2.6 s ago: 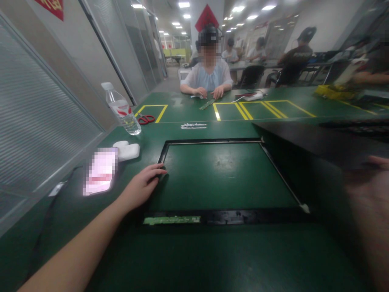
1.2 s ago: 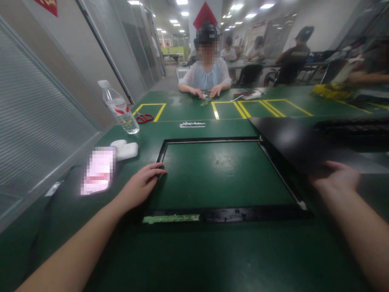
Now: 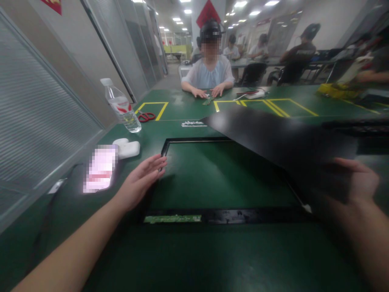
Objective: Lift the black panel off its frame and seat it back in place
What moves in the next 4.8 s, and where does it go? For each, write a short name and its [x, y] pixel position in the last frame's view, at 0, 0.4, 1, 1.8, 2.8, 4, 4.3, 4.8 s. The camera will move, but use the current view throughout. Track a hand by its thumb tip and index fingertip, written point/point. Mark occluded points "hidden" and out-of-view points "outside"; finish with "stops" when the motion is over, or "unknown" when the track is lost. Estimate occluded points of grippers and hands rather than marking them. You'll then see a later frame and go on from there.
flat black rectangular panel: [269, 156] [246, 160] [228, 169] [208, 165] [212, 164] [217, 167] stops
left hand: [160, 169]/[163, 157] [151, 162]/[162, 160] [156, 168]/[165, 159] [144, 164]/[150, 151] [151, 171]/[154, 155] [160, 174]/[161, 163] [162, 176]/[163, 162] [165, 178]/[165, 161]

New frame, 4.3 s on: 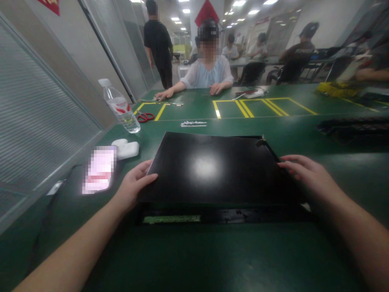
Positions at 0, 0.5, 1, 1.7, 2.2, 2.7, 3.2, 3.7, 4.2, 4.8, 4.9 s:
right hand: [282, 162]/[280, 161] [279, 165]/[277, 164] [279, 166]/[278, 165] [279, 166]/[278, 166] [279, 166]/[278, 166] [279, 166]/[277, 166] [279, 167]/[277, 167] [280, 167]/[278, 166] [280, 167]/[278, 166] [281, 167]/[279, 169] [280, 168]/[278, 170]

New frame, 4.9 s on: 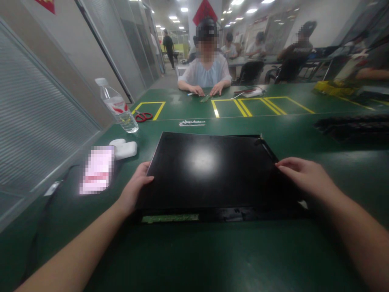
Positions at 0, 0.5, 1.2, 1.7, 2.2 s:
left hand: [155, 176]/[157, 165] [155, 175]/[157, 164] [157, 170]/[159, 162] [160, 171]/[162, 173] [159, 173]/[160, 173]

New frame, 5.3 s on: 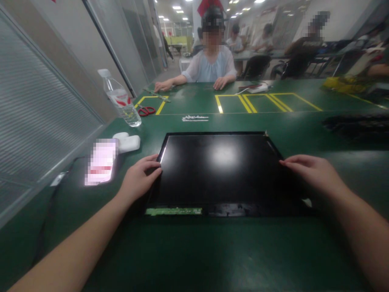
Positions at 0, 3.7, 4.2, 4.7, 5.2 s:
left hand: [161, 169]/[162, 168] [160, 161]/[161, 152] [161, 160]/[162, 152] [160, 162]/[162, 150] [161, 164]/[163, 146]

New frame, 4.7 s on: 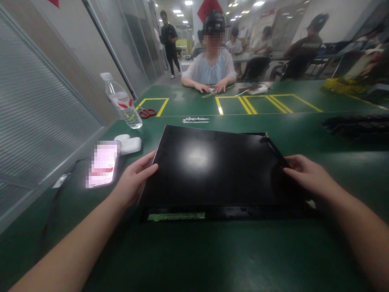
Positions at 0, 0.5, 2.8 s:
flat black rectangular panel: [220, 164] [219, 162] [333, 143]
left hand: [161, 163]/[163, 151] [162, 166]/[164, 148] [171, 179]/[175, 165]

